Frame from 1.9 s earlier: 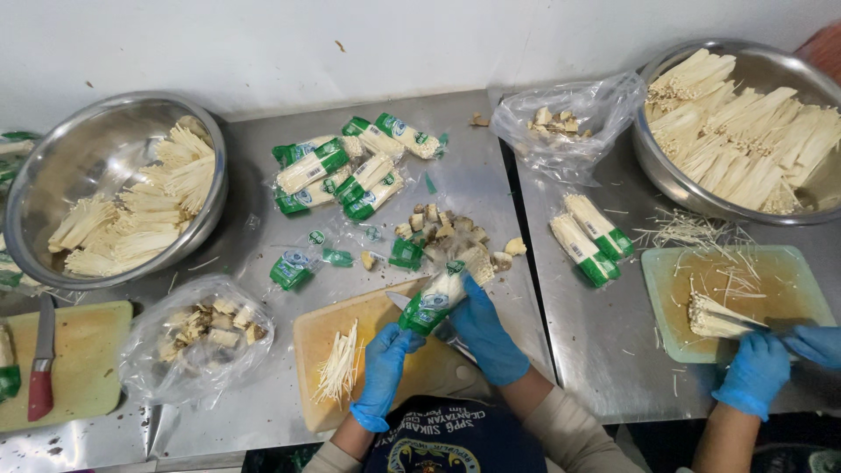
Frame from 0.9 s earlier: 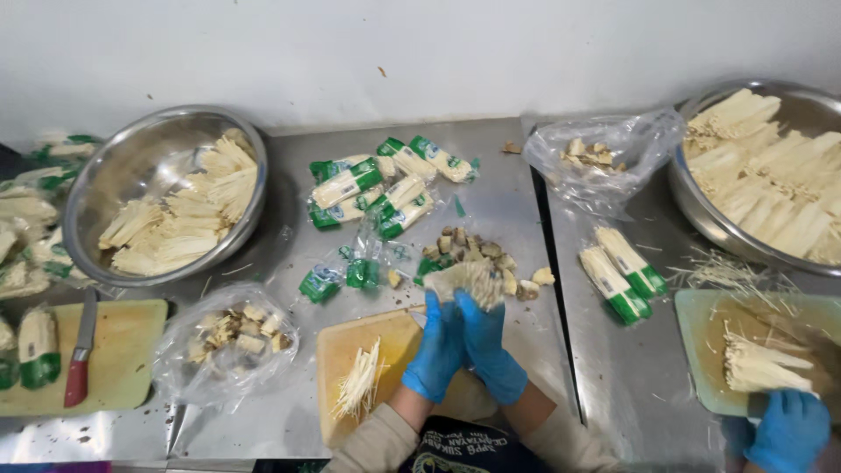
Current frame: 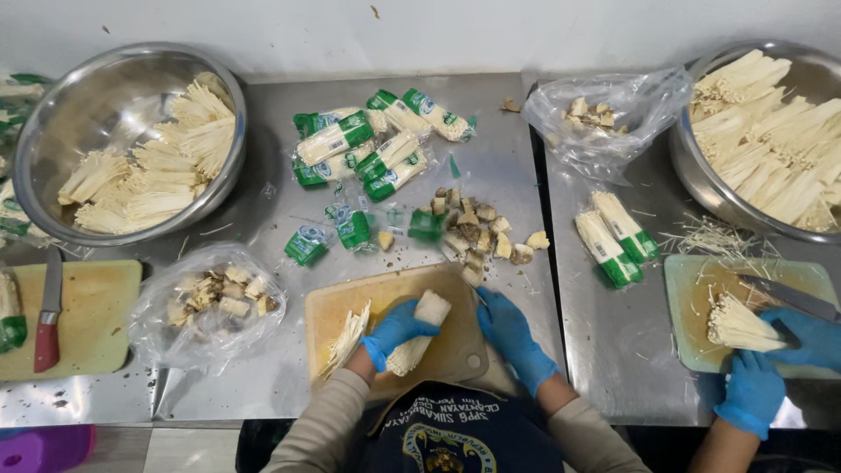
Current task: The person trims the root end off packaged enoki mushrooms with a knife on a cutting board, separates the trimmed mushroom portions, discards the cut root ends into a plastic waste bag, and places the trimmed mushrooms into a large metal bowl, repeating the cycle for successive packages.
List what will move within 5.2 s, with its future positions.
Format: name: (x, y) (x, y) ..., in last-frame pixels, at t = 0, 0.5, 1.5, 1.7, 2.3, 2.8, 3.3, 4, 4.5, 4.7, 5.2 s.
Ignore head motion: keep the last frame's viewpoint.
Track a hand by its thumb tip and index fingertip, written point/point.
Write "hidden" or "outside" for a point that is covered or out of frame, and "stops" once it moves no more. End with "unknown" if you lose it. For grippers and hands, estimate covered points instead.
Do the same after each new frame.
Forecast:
steel kitchen knife: (477, 300) (453, 306) (445, 300) (460, 316) (436, 275) (436, 275) (436, 275) (460, 224) (463, 288) (485, 320) (485, 320)
enoki mushroom bunch: (418, 332) (432, 311) (423, 313) (421, 311) (435, 279) (612, 243) (627, 244) stops
enoki mushroom bunch: (334, 138) (334, 138) (334, 138) (334, 138) (334, 138) (334, 138) (334, 138) (325, 153) (415, 282) (431, 310) (448, 348)
green and clear plastic wrapper: (339, 135) (339, 135) (339, 135) (339, 135) (339, 135) (339, 135) (339, 135) (329, 147) (413, 272) (432, 301) (449, 353)
cut enoki root end: hidden hidden (445, 296) (445, 296) (445, 296) (445, 296) (445, 296) (463, 254) (460, 237) stops
left hand: (439, 329)/(431, 305) (450, 324)/(428, 298) (447, 317)/(428, 292) (437, 318)/(420, 291) (448, 289)/(423, 265) (404, 233)/(392, 215) (347, 168)/(319, 131) (319, 183)/(309, 176) (420, 330)/(418, 297) (428, 336)/(419, 302) (432, 320)/(437, 316)
right hand: (480, 307)/(479, 288) (474, 343)/(475, 325) (468, 329)/(466, 321) (483, 347)/(481, 334) (419, 307)/(424, 286) (614, 230)/(621, 223) (620, 258)/(654, 259) (474, 295)/(470, 280) (465, 318)/(467, 288) (442, 347)/(436, 328) (456, 319)/(449, 317)

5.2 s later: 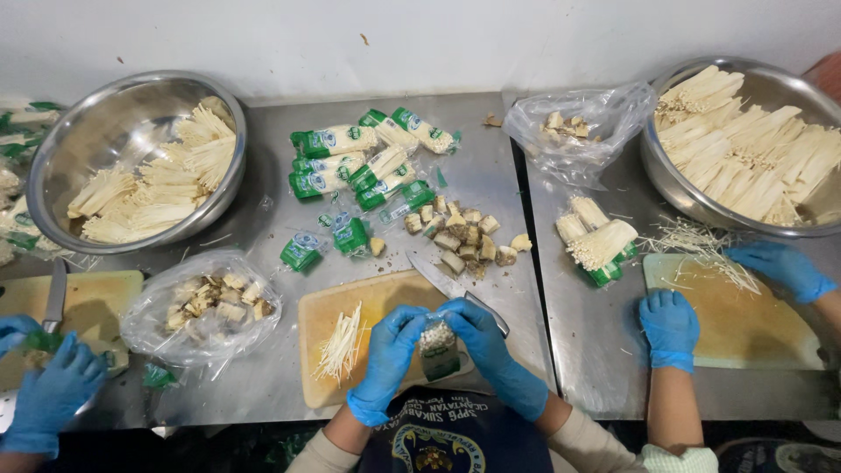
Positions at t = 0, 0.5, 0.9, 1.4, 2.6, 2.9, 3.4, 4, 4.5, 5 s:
enoki mushroom bunch: (438, 346) hidden hidden hidden hidden (416, 309) (421, 306) (432, 316) (400, 312) (404, 325)
green and clear plastic wrapper: (439, 351) hidden hidden hidden hidden (416, 310) (421, 307) (431, 321) (400, 312) (404, 326)
left hand: (422, 320)/(427, 317) (433, 327)/(428, 323) (433, 328)/(432, 327) (434, 330)/(432, 331) (416, 296)/(417, 289) (412, 301)/(414, 294) (410, 290)/(412, 287) (414, 307)/(423, 297) (383, 288)/(393, 289) (399, 301)/(405, 296)
right hand: (445, 319)/(438, 317) (435, 323)/(438, 317) (438, 311)/(441, 317) (444, 325)/(449, 329) (425, 289)/(425, 293) (423, 296)/(426, 293) (424, 286)/(421, 292) (446, 284)/(445, 295) (392, 323)/(395, 292) (405, 318)/(412, 312)

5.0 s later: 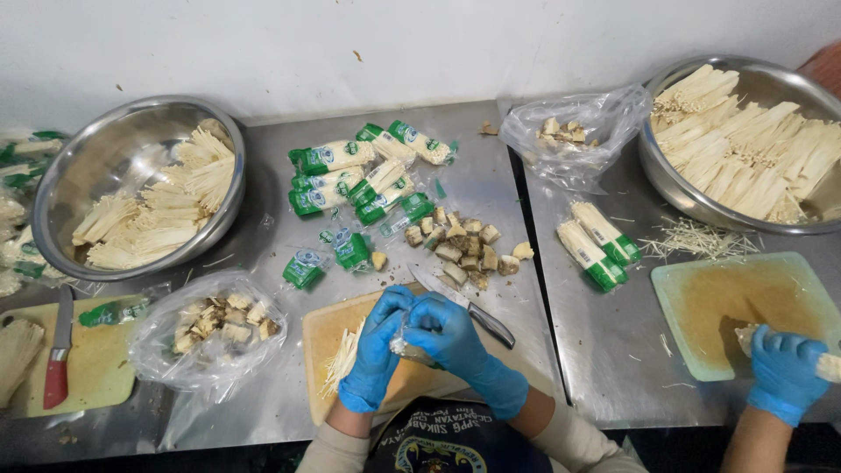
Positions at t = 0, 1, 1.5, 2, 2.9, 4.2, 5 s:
enoki mushroom bunch: (409, 342) (421, 344) (429, 331) (419, 321) (397, 328) (422, 296) (477, 323)
green and clear plastic wrapper: (409, 342) (421, 344) (429, 331) (422, 318) (405, 342) (419, 319) (372, 208)
left hand: (403, 316)/(409, 311) (410, 314)/(416, 316) (435, 329)/(434, 311) (405, 320)/(405, 310) (362, 277)/(370, 277) (425, 343)/(403, 309) (358, 236)/(330, 213)
right hand: (410, 333)/(417, 327) (420, 336)/(425, 329) (441, 313)/(440, 309) (452, 309)/(446, 312) (426, 329)/(423, 323) (425, 310)/(422, 294) (499, 345)/(484, 309)

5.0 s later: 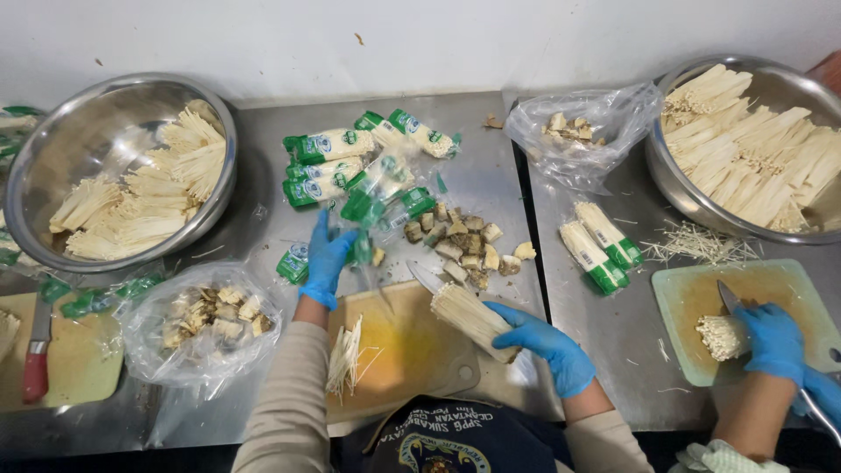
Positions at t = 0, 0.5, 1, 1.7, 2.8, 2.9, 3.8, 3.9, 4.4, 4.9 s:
steel kitchen knife: (428, 280) (428, 280) (456, 298) (447, 316) (452, 332) (448, 327) (428, 313) stops
enoki mushroom bunch: (473, 321) (433, 336) (424, 325) (419, 326) (415, 317) (408, 318) (512, 286) (568, 269) (608, 248) (603, 248)
left hand: (355, 230)/(326, 204) (418, 354)/(419, 305) (441, 343)/(425, 301) (442, 331)/(426, 305) (428, 327)/(414, 300) (417, 330)/(406, 301) (421, 294)/(404, 269) (395, 277)/(384, 260) (310, 206)/(285, 175) (303, 192)/(289, 186)
right hand: (495, 344)/(481, 306) (425, 331)/(415, 314) (475, 325)/(477, 313) (465, 354)/(467, 341) (472, 363)/(470, 350) (469, 353)/(465, 341) (503, 282)/(495, 269) (552, 262)/(590, 232) (586, 259)/(632, 242) (524, 277)/(543, 254)

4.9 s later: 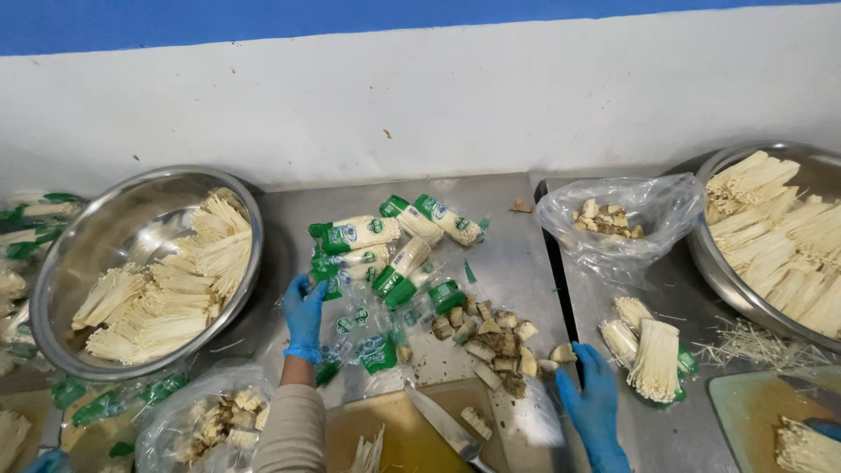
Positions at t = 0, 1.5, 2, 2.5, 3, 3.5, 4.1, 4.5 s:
enoki mushroom bunch: (344, 279) hidden hidden (439, 437) outside (441, 464) (438, 466) outside
green and clear plastic wrapper: (336, 281) hidden hidden (431, 430) (403, 470) (441, 468) (439, 470) outside
left hand: (325, 277)/(312, 270) (437, 451)/(439, 441) (420, 407)/(419, 401) (373, 394)/(378, 391) (364, 379)/(370, 382) (427, 424)/(427, 422) (429, 442)/(443, 423) outside/(443, 472)
right hand: (560, 373)/(579, 347) outside/(467, 465) (448, 442)/(453, 437) (473, 401)/(466, 405) (549, 334)/(540, 326) (448, 440)/(452, 426) (445, 440)/(448, 432) outside/(467, 469)

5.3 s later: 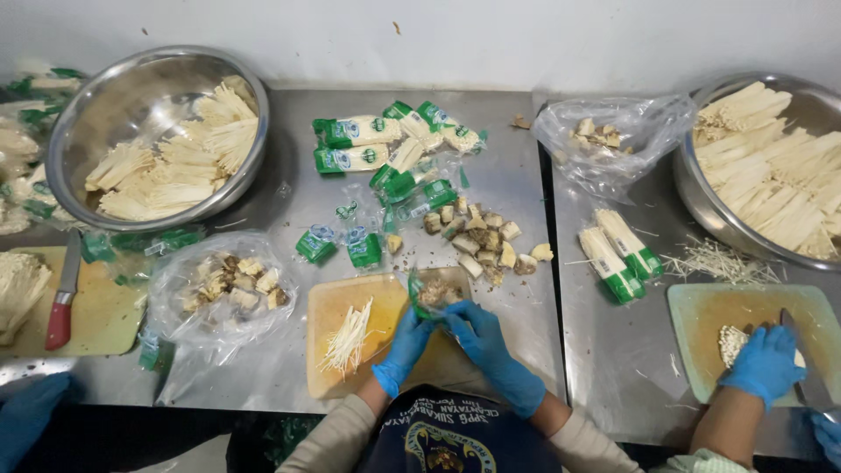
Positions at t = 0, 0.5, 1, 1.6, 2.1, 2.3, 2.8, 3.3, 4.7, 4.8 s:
steel kitchen knife: (440, 321) (440, 321) (440, 321) (440, 321) (440, 321) (440, 321) (440, 321) (435, 308) (440, 299) (439, 298)
enoki mushroom bunch: (434, 296) (436, 336) (497, 280) (485, 265) (468, 265) (494, 252) (468, 273) (392, 305) (411, 323) (411, 324)
green and clear plastic wrapper: (430, 298) (441, 328) (503, 279) (491, 263) (474, 263) (434, 252) (297, 169) stops
left hand: (439, 318)/(439, 293) (441, 331)/(436, 304) (428, 322)/(440, 309) (410, 278)/(415, 265) (407, 277)/(409, 283) (371, 267)/(376, 272) (448, 316)/(433, 241) (403, 323)/(384, 287) (441, 319)/(423, 297) (441, 318)/(424, 297)
right hand: (453, 318)/(449, 311) (452, 317)/(449, 295) (529, 258)/(521, 251) (525, 250)/(516, 242) (515, 253)/(503, 246) (535, 246)/(529, 242) (490, 274)/(496, 256) (457, 347)/(457, 325) (470, 345)/(469, 327) (470, 347)/(469, 329)

